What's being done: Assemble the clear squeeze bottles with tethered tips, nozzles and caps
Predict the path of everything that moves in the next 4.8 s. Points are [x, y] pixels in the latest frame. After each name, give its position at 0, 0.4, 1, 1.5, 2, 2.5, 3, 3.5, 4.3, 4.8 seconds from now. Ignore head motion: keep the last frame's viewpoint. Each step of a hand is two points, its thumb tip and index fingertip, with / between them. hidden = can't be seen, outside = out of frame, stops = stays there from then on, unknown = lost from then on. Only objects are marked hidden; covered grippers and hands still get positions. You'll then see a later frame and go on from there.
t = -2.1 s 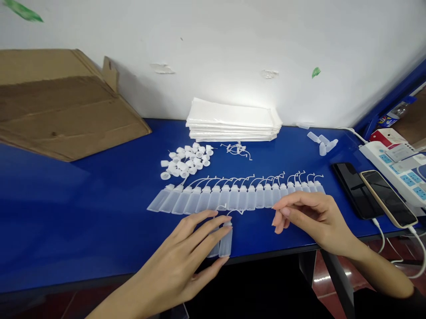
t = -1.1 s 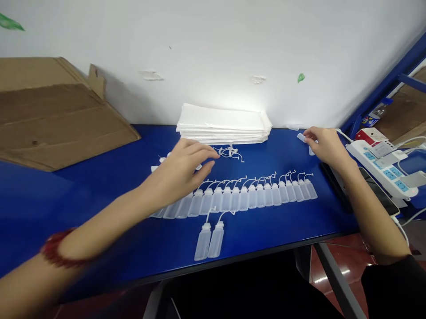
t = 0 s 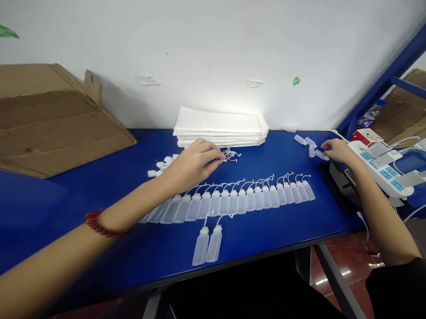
clear squeeze bottle: [322, 155] [317, 152] [264, 201] [260, 204] [256, 212] [256, 213] [244, 229] [228, 246] [228, 242] [233, 242]
white tethered tip: [223, 158] [214, 165] [229, 185] [232, 184] [243, 185] [236, 191] [235, 202] [233, 214] stops
left hand: [221, 159]/[225, 161] [214, 167]/[215, 168] [244, 204]/[245, 206] [241, 206]/[251, 202] [247, 211]/[255, 210] [240, 220]/[250, 205] [235, 245]/[245, 233] [217, 255]/[236, 238] [219, 253]/[237, 234] [211, 240]/[229, 224]
right hand: [327, 152]/[320, 149] [316, 156]/[312, 150] [270, 213]/[278, 213] [266, 216]/[272, 217] [255, 228]/[252, 199] [253, 232]/[250, 201] [237, 255]/[237, 220] [254, 228]/[247, 219] [267, 218]/[262, 213] [296, 190]/[293, 189]

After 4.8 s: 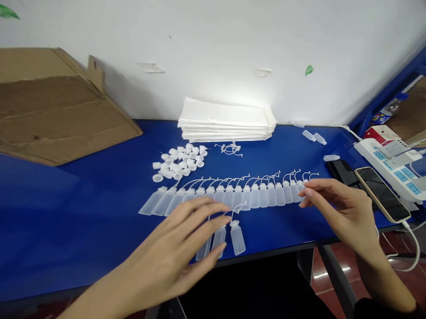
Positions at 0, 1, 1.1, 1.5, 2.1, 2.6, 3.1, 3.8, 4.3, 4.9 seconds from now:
clear squeeze bottle: [331, 158] [331, 158] [333, 158] [330, 155] [281, 205] [264, 215] [262, 217] [257, 219] [258, 237] [253, 240]
white tethered tip: hidden hidden [221, 146] [221, 148] [229, 183] [232, 193] [236, 197] [252, 180] [252, 187] [254, 205]
left hand: [215, 237]/[234, 222] [220, 146]/[225, 151] [218, 145]/[224, 147] [224, 153]/[223, 154] [250, 198]/[254, 202] [255, 214]/[254, 212] [246, 209]/[260, 216] [245, 214]/[252, 210] [260, 236]/[265, 216] [254, 246]/[258, 222]
right hand: [306, 190]/[303, 188] [330, 154]/[323, 151] [328, 156]/[323, 153] [329, 157]/[320, 153] [279, 209]/[287, 203] [263, 223]/[261, 214] [259, 226]/[257, 206] [262, 215]/[248, 200] [262, 230]/[246, 215] [291, 202]/[284, 203]

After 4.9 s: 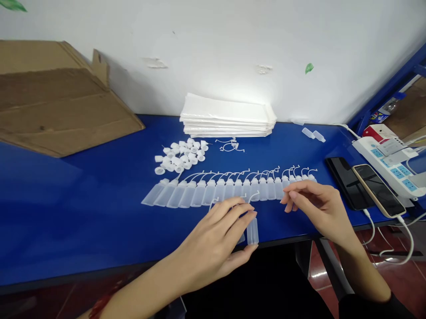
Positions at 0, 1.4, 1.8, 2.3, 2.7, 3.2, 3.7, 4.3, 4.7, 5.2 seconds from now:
clear squeeze bottle: [252, 229] [242, 228] stops
clear squeeze bottle: [308, 133] [308, 133] [308, 133] [309, 133] [311, 132] [303, 134] [269, 175] [267, 188] [262, 197] [263, 198]
white tethered tip: hidden hidden hidden hidden [220, 132] [236, 142] [246, 164] [262, 180] [257, 184] [262, 179]
left hand: [253, 237]/[257, 214] [228, 183]/[234, 174] [226, 141]/[229, 141] [235, 141]/[230, 148] [229, 133]/[229, 135] [238, 141]/[237, 141] [255, 177]/[257, 176] [261, 185]/[261, 189] [260, 193]/[263, 196] [247, 197]/[254, 185]
right hand: [289, 193]/[282, 194] [306, 154]/[304, 158] [316, 133]/[311, 132] [310, 137]/[308, 135] [309, 136]/[307, 133] [290, 146]/[292, 141] [261, 184]/[258, 164] [262, 187]/[257, 189] [259, 203]/[257, 196] [258, 207]/[259, 191]

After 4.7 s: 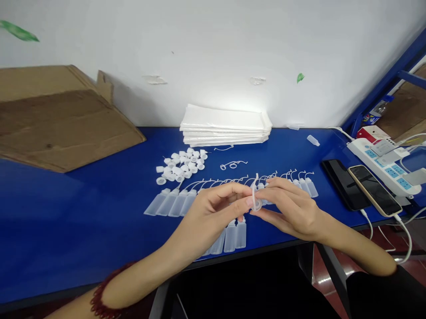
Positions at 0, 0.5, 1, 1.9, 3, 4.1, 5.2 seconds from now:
clear squeeze bottle: [258, 203] [259, 203] [262, 215] [258, 226] [250, 233] [257, 235] [253, 234]
white tethered tip: [254, 191] [258, 185] [256, 189] [251, 195] [253, 210] [264, 199] [259, 208]
left hand: [257, 198]/[260, 201] [245, 203]/[251, 191] [262, 216]/[264, 203] [248, 233]/[256, 226] [251, 246]/[260, 216] unknown
right hand: [256, 208]/[254, 202] [255, 212]/[256, 197] [258, 210]/[261, 200] [260, 237]/[252, 207] [253, 244]/[251, 216] [254, 248]/[264, 225] [268, 221]/[266, 213]

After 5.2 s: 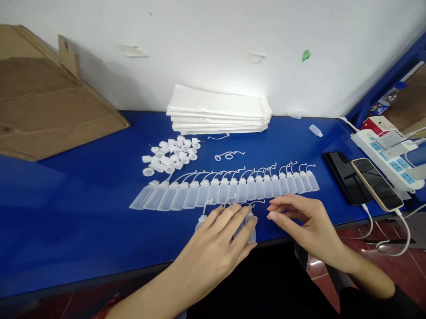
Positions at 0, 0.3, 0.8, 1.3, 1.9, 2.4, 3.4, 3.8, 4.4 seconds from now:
clear squeeze bottle: [315, 130] [315, 130] [315, 130] [315, 130] [318, 128] [318, 124] [260, 189] [265, 201] [272, 206]
white tethered tip: [220, 157] [220, 157] [220, 157] [220, 157] [227, 154] [234, 145] [262, 163] [268, 171] [269, 173]
white tethered tip: [234, 154] [234, 154] [234, 154] [234, 154] [234, 154] [239, 151] [235, 160] [234, 163] [234, 163]
left hand: [253, 236]/[257, 219] [253, 235]/[256, 218] [251, 240]/[254, 220] [213, 158]/[218, 158] [229, 155]/[228, 158] [230, 147]/[230, 151] [253, 176]/[256, 182] [253, 194]/[268, 194] [247, 205]/[276, 195]
right hand: [267, 218]/[265, 208] [281, 204]/[279, 200] [304, 169]/[303, 168] [311, 134]/[309, 133] [319, 135]/[314, 127] [317, 130]/[314, 124] [261, 195]/[256, 197] [263, 206]/[254, 175] [268, 209]/[257, 188]

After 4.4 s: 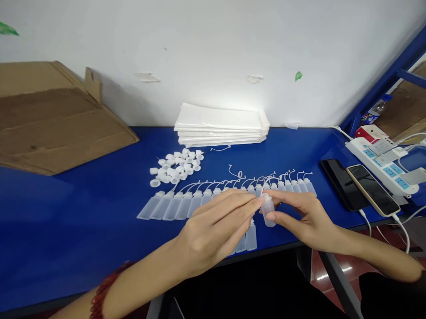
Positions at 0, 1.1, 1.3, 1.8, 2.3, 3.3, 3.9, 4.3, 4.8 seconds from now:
clear squeeze bottle: [268, 211] [265, 236] [262, 237] [261, 233] stops
clear squeeze bottle: [292, 126] [292, 126] [292, 126] [292, 126] [292, 126] [290, 125] [282, 142] [269, 207] [272, 214]
white tethered tip: [266, 182] [268, 207] [264, 210] [264, 209] [263, 209] [263, 209] [263, 209] [263, 209] hidden
white tethered tip: [235, 173] [235, 173] [235, 173] [235, 173] [235, 173] [236, 163] [237, 162] [254, 193] [255, 199]
left hand: [247, 212]/[273, 202] [266, 245]/[269, 224] [262, 248]/[265, 226] [262, 242]/[265, 223] [236, 199]/[242, 194] [240, 172]/[240, 177] [241, 173]/[242, 174] [254, 194]/[257, 199] [253, 197]/[257, 202]
right hand: [267, 215]/[256, 196] [265, 232]/[265, 233] [276, 216]/[279, 230] [280, 206]/[283, 221] [288, 160]/[291, 170] [289, 126]/[289, 121] [284, 148]/[283, 136] [272, 211]/[263, 201] [272, 217]/[261, 209]

